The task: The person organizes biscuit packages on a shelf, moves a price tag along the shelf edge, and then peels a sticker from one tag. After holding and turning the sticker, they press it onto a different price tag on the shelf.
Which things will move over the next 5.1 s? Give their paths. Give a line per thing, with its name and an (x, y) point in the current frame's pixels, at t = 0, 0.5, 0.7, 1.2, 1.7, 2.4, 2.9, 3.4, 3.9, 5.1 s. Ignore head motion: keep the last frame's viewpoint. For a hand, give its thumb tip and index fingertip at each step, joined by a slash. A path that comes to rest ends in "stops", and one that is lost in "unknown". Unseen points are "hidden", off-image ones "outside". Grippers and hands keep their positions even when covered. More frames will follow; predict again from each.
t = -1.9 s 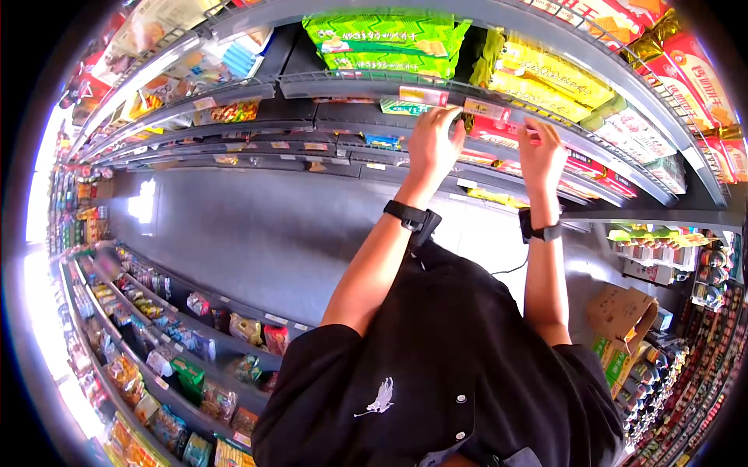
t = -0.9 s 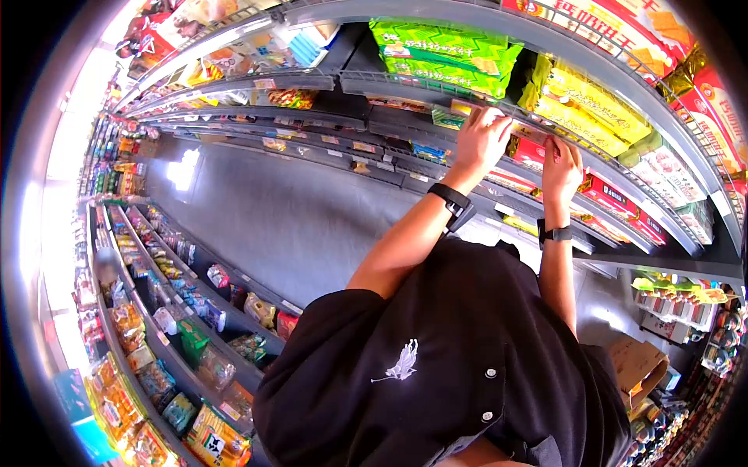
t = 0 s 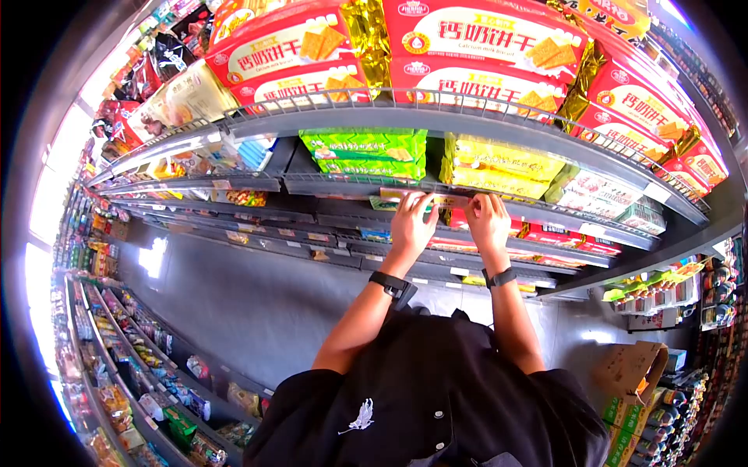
red and white 4.80 price tag: (451, 201) (451, 202) (448, 205) (391, 242) (331, 319) (347, 397) outside outside outside outside
left hand: (437, 206)/(432, 194) (437, 208)/(432, 191) (425, 211)/(425, 202) (352, 244)/(366, 237) (307, 312)/(314, 311) (317, 385)/(327, 384) (420, 461)/(424, 459) outside outside outside
right hand: (472, 203)/(475, 205) (469, 208)/(474, 204) (471, 212)/(476, 207) (437, 238)/(438, 235) (375, 312)/(380, 307) outside unknown

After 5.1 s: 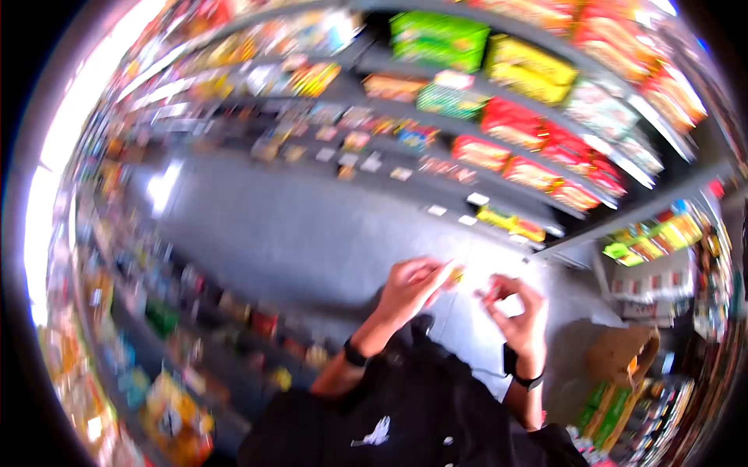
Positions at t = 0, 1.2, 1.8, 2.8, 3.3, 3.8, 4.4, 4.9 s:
red and white 4.80 price tag: (470, 284) (393, 254) (318, 270) (346, 266) (374, 274) (444, 297) (535, 334) (533, 319)
left hand: (445, 269)/(452, 271) (373, 262)/(383, 232) (307, 282)/(307, 252) (334, 278)/(331, 254) (354, 283)/(359, 260) (424, 302)/(430, 280) (518, 341)/(528, 317) (510, 328)/(519, 298)
right hand: (482, 305)/(493, 279) (406, 275)/(414, 255) (332, 290)/(334, 266) (358, 283)/(358, 254) (384, 291)/(389, 267) (452, 315)/(464, 292) (536, 350)/(547, 329) (543, 337)/(558, 304)

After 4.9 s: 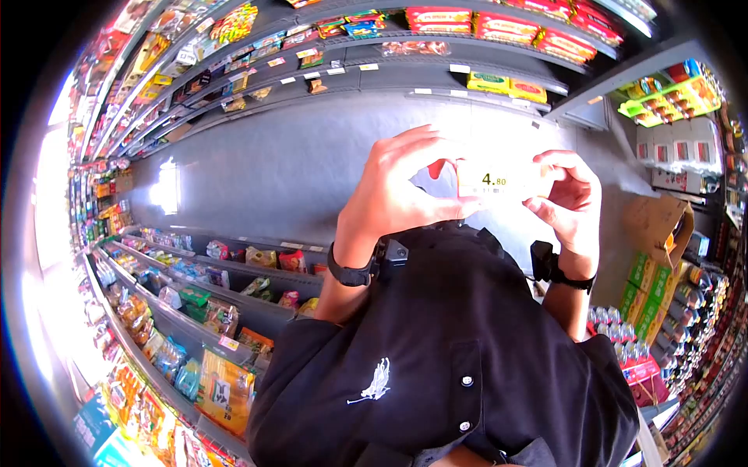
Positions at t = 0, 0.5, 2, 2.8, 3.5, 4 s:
red and white 4.80 price tag: (499, 181) (351, 66) (366, 93) (410, 116) (323, 11) (352, 2)
left hand: (469, 199)/(465, 154) (333, 91)/(316, 59) (340, 117)/(341, 86) (387, 139)/(386, 110) (309, 30)/(308, 12) (340, 11)/(339, 3)
right hand: (523, 206)/(536, 156) (386, 85)/(389, 35) (394, 105)/(395, 68) (440, 128)/(435, 89) (338, 12)/outside (363, 4)/outside

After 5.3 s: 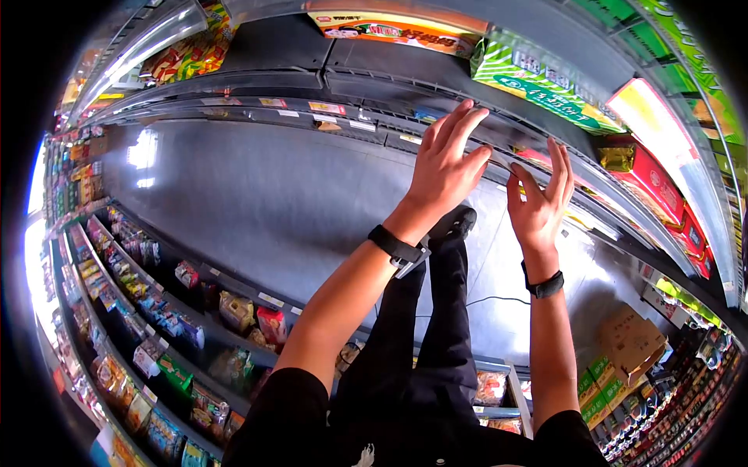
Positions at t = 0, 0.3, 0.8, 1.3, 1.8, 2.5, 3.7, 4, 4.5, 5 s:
red and white 4.80 price tag: (503, 161) (498, 160) (493, 162) (498, 159) (494, 161) (511, 140) (516, 134) (517, 131) (513, 139) (516, 141)
left hand: (480, 159)/(484, 153) (478, 160)/(481, 155) (474, 156)/(468, 157) (467, 154)/(470, 141) (355, 99)/(326, 79) (416, 124)/(414, 105) (488, 153)/(498, 133) (491, 155)/(506, 124) (492, 153)/(503, 127) (477, 166)/(503, 123)
right hand: (516, 177)/(517, 167) (511, 174)/(511, 163) (509, 172)/(508, 160) (518, 168)/(515, 160) (514, 176)/(511, 167) (531, 158)/(530, 145) (541, 141)/(540, 137) (546, 143)/(545, 143) (537, 152)/(537, 147) (524, 199)/(539, 140)

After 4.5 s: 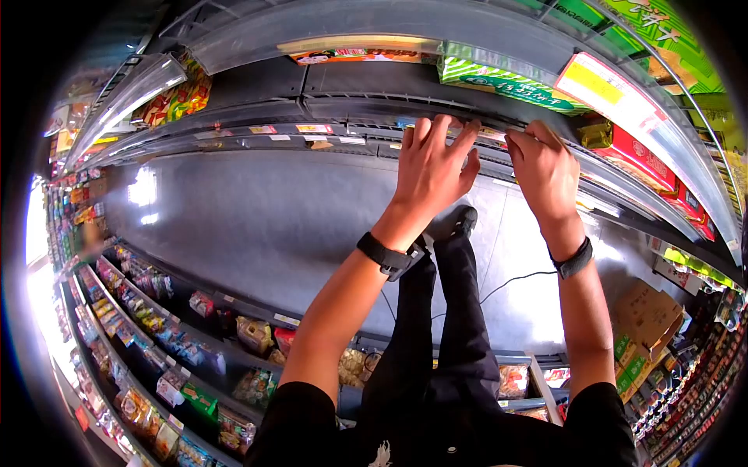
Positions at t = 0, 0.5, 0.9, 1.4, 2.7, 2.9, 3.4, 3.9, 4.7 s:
red and white price tag with blank yellow patch: (610, 95) (610, 95) (610, 95) (610, 95) (609, 103) (610, 103) (650, 106) hidden (700, 385)
left hand: (470, 151)/(476, 125) (458, 166)/(475, 120) (390, 263)/(383, 254) (478, 233)/(472, 199) (600, 81)/(592, 68) (594, 72)/(593, 65) (672, 80)/(687, 69) unknown
right hand: (514, 143)/(513, 138) (509, 190)/(514, 131) (532, 223)/(543, 188) (687, 177)/(715, 137) (666, 197)/(699, 150) (667, 191)/(696, 148) (679, 179)/(722, 143) unknown

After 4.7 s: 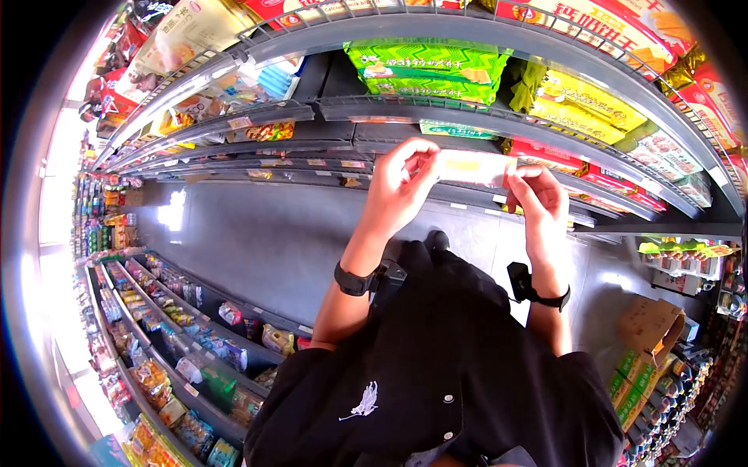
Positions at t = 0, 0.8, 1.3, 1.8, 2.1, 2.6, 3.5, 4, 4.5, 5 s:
red and white price tag with blank yellow patch: (476, 168) (386, 310) (434, 341) (542, 375) (581, 410) (552, 409) (502, 422) (433, 433) (378, 430) (440, 432)
left hand: (439, 157)/(440, 156) (362, 316)/(364, 314) (414, 350)/(414, 347) (536, 382)/(534, 380) (572, 399)/(567, 394) (540, 412)/(538, 404) (490, 427)/(493, 416) (417, 434)/(415, 417) (368, 436)/(362, 424) (435, 441)/(435, 426)
right hand: (515, 178)/(512, 177) outside unknown

